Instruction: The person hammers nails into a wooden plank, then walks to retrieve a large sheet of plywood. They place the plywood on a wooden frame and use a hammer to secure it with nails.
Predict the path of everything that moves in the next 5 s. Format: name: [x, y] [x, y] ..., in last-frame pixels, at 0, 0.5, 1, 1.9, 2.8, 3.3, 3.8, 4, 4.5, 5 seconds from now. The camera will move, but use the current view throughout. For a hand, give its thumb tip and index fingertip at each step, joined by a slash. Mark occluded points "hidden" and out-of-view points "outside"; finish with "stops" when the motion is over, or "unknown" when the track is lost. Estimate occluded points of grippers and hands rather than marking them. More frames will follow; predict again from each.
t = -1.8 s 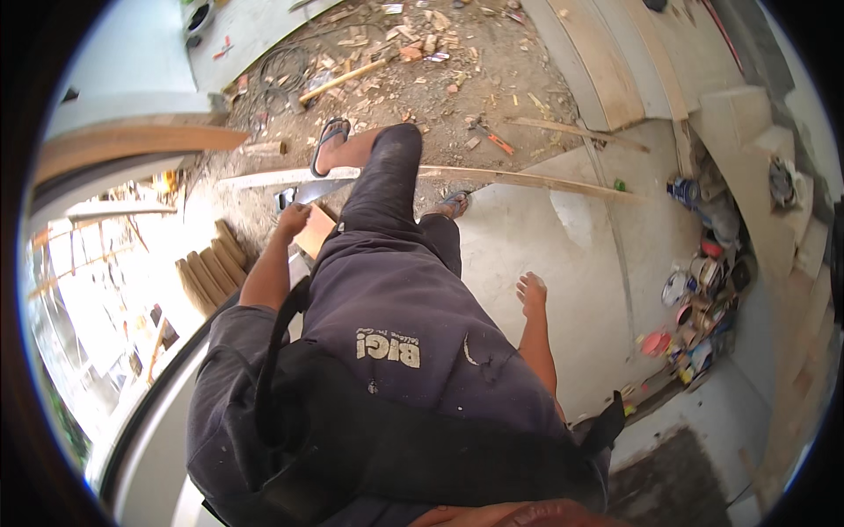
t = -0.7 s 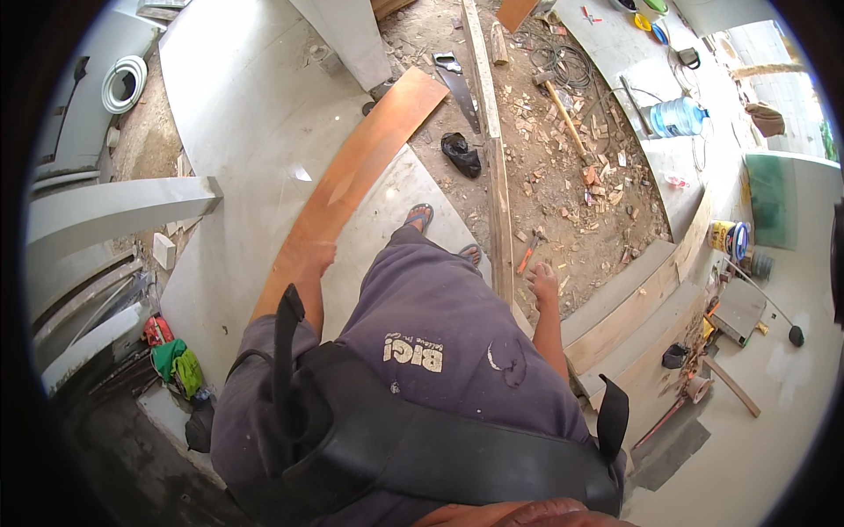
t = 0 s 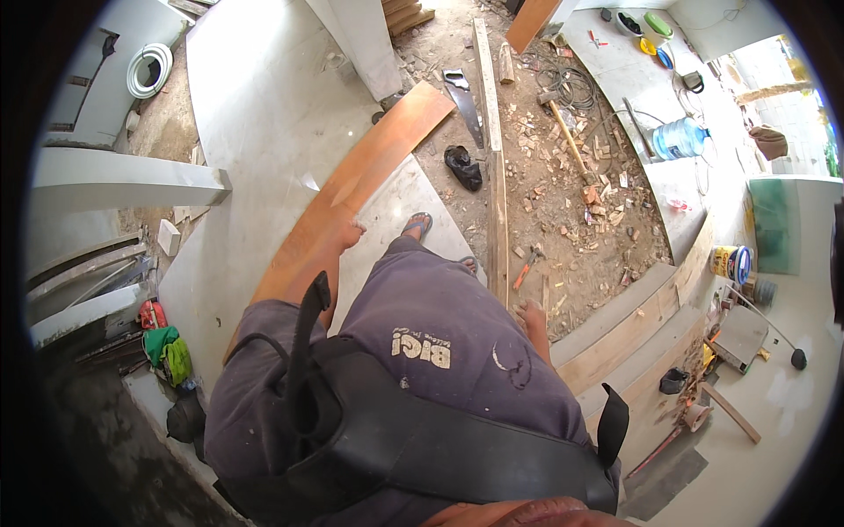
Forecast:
left hand: [364, 230]/[365, 231] [384, 226]/[382, 228] [380, 234]/[376, 239] [387, 226]/[384, 230] [388, 222]/[385, 225] [388, 225]/[385, 228] [387, 224]/[384, 229] [386, 222]/[384, 226] [381, 183]/[379, 185] [421, 192]/[416, 193]
right hand: [527, 299]/[524, 300] [524, 299]/[520, 299] [514, 295]/[511, 296] [518, 292]/[514, 293] [520, 291]/[516, 292] [517, 291]/[515, 291] [513, 292]/[511, 292] [511, 288]/[509, 289] [487, 301]/[487, 303] [492, 306]/[489, 306]

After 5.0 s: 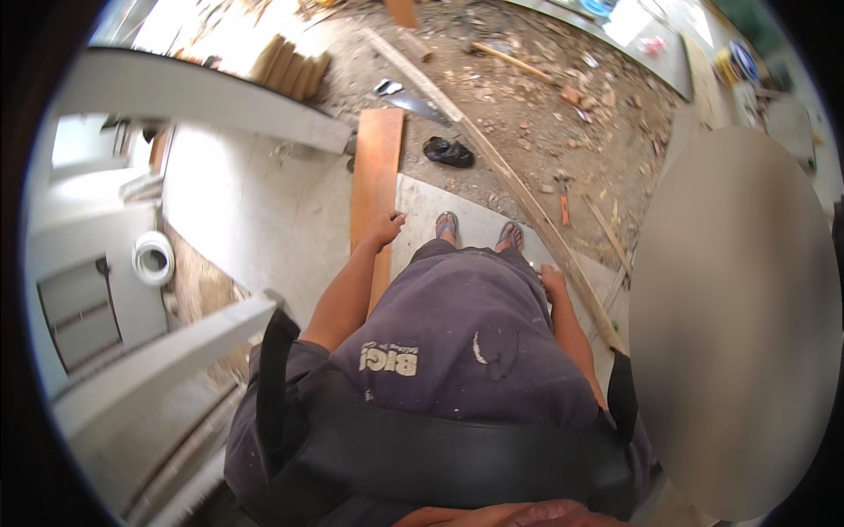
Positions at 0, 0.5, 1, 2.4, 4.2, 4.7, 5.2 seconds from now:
long plywood sheet: [372, 211] [372, 211] [372, 211] [345, 156] [173, 349] [535, 74] [717, 136]
left hand: [404, 216]/[403, 218] [405, 286]/[410, 290] [392, 227]/[395, 229] [320, 262]/[312, 264] [100, 270]/[110, 220] unknown
right hand: [541, 261]/[540, 262] [542, 215]/[544, 211] [406, 155]/[413, 156] [369, 137]/[373, 134] unknown

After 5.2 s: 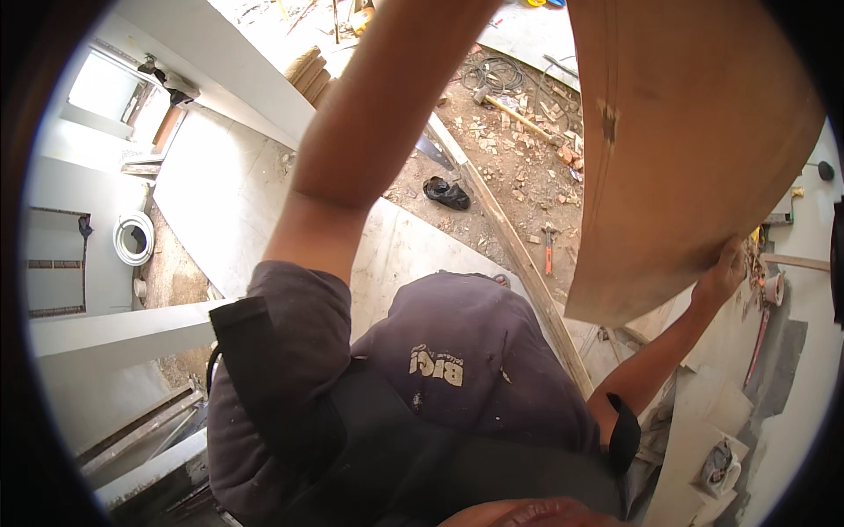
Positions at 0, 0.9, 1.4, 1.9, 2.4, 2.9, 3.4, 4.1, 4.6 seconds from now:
long plywood sheet: [686, 145] [530, 121] [521, 143] [516, 152] [513, 183] [507, 191] [522, 218] stops
right hand: [734, 237]/[723, 226] [629, 210]/[629, 238] [618, 220]/[621, 244] [612, 227]/[616, 246] [582, 234]/[585, 249] [569, 235]/[573, 247] [562, 226]/[563, 241] [562, 222]/[564, 233] [562, 223]/[564, 233]

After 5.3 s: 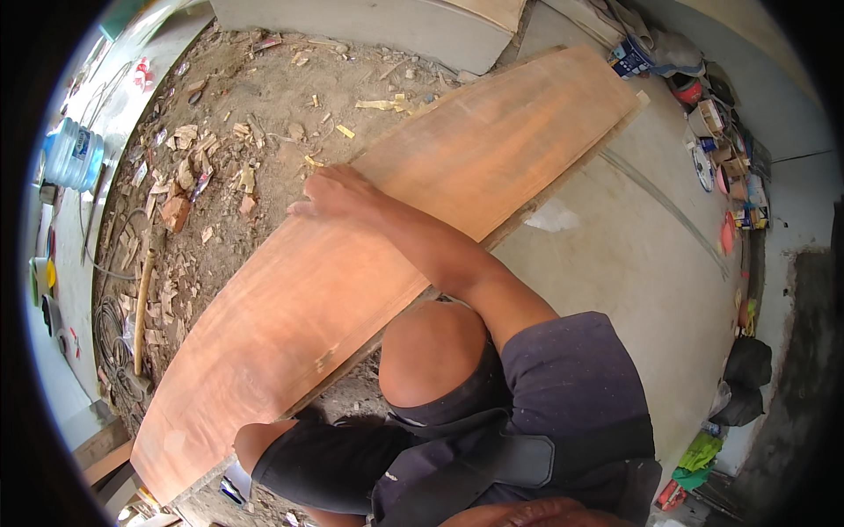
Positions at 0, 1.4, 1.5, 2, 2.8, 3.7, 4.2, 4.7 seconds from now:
long plywood sheet: [310, 296] [363, 266] [363, 262] [300, 316] [281, 343] [298, 315] stops
orange-handled claw hammer: hidden hidden hidden hidden [351, 218] [345, 231] [332, 151] [309, 191]
left hand: [226, 403]/[235, 404] [218, 408]/[196, 421] [223, 408]/[200, 418] [226, 406]/[208, 414] [229, 444]/[223, 438] [335, 438]/[326, 433] [327, 448]/[321, 443] [286, 492]/[283, 486]
right hand: [295, 210]/[323, 199] [384, 179]/[407, 172] [369, 179]/[394, 170] [361, 167]/[376, 159] [385, 211]/[397, 203] [357, 216]/[362, 200] [325, 156]/[325, 141] [307, 199]/[311, 189]

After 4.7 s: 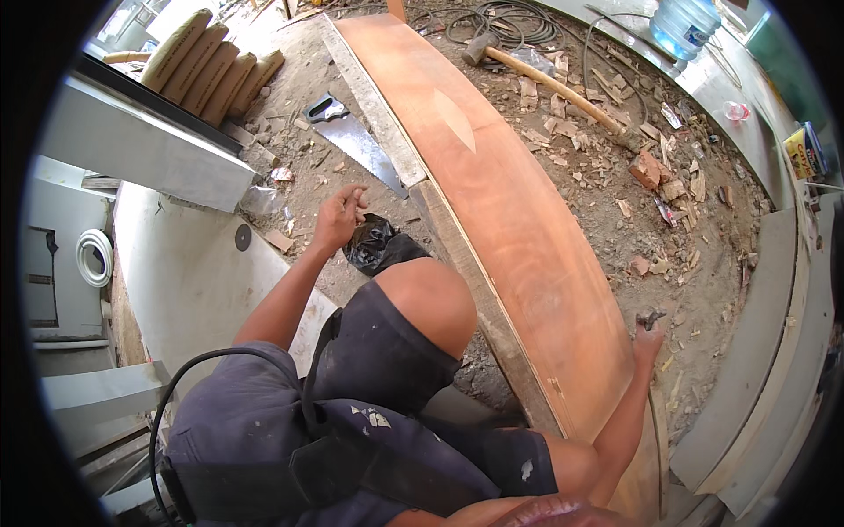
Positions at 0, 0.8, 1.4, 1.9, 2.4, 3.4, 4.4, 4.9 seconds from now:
long plywood sheet: [534, 277] [534, 277] [534, 277] [533, 304] [582, 342] [546, 339] [567, 375] [526, 299]
orange-handled claw hammer: [648, 328] [663, 334] [658, 390] [648, 356] stops
steel nail: hidden [510, 519] outside stops
left hand: [364, 197]/[368, 193] [360, 460]/[378, 450] [552, 268]/[565, 249] [563, 241]/[560, 217] [583, 211]/[580, 183] [468, 229]/[491, 233] [576, 213]/[548, 182] [563, 242]/[548, 223]
right hand: [639, 320]/[643, 323] [659, 319]/[664, 320] [648, 352]/[656, 354] [631, 319]/[641, 316] [650, 360]/[659, 377] [579, 435]/[593, 429] [639, 423]/[641, 428] [627, 400]/[627, 413]

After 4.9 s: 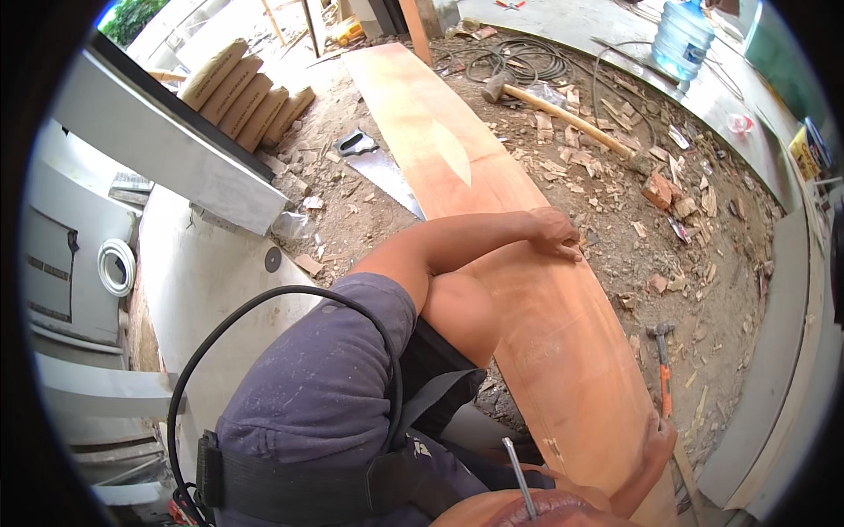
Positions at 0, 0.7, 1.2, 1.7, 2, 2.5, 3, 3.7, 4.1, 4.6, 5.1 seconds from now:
long plywood sheet: [547, 323] [559, 319] [599, 408] [622, 411] [622, 408] [620, 419] [582, 359] [609, 417] [619, 426] [635, 471] [645, 489]
left hand: [577, 261]/[562, 245] [579, 222]/[562, 212] [574, 210]/[552, 201] [586, 211]/[560, 199] [578, 206]/[552, 195] [574, 208]/[548, 197] [597, 247]/[610, 229] [568, 480]/[609, 482] [574, 462]/[603, 473] [570, 449]/[602, 459] [573, 499]/[616, 473]
right hand: [655, 413]/[656, 428] [674, 405]/[676, 418] outside outside outside outside outside outside outside outside outside

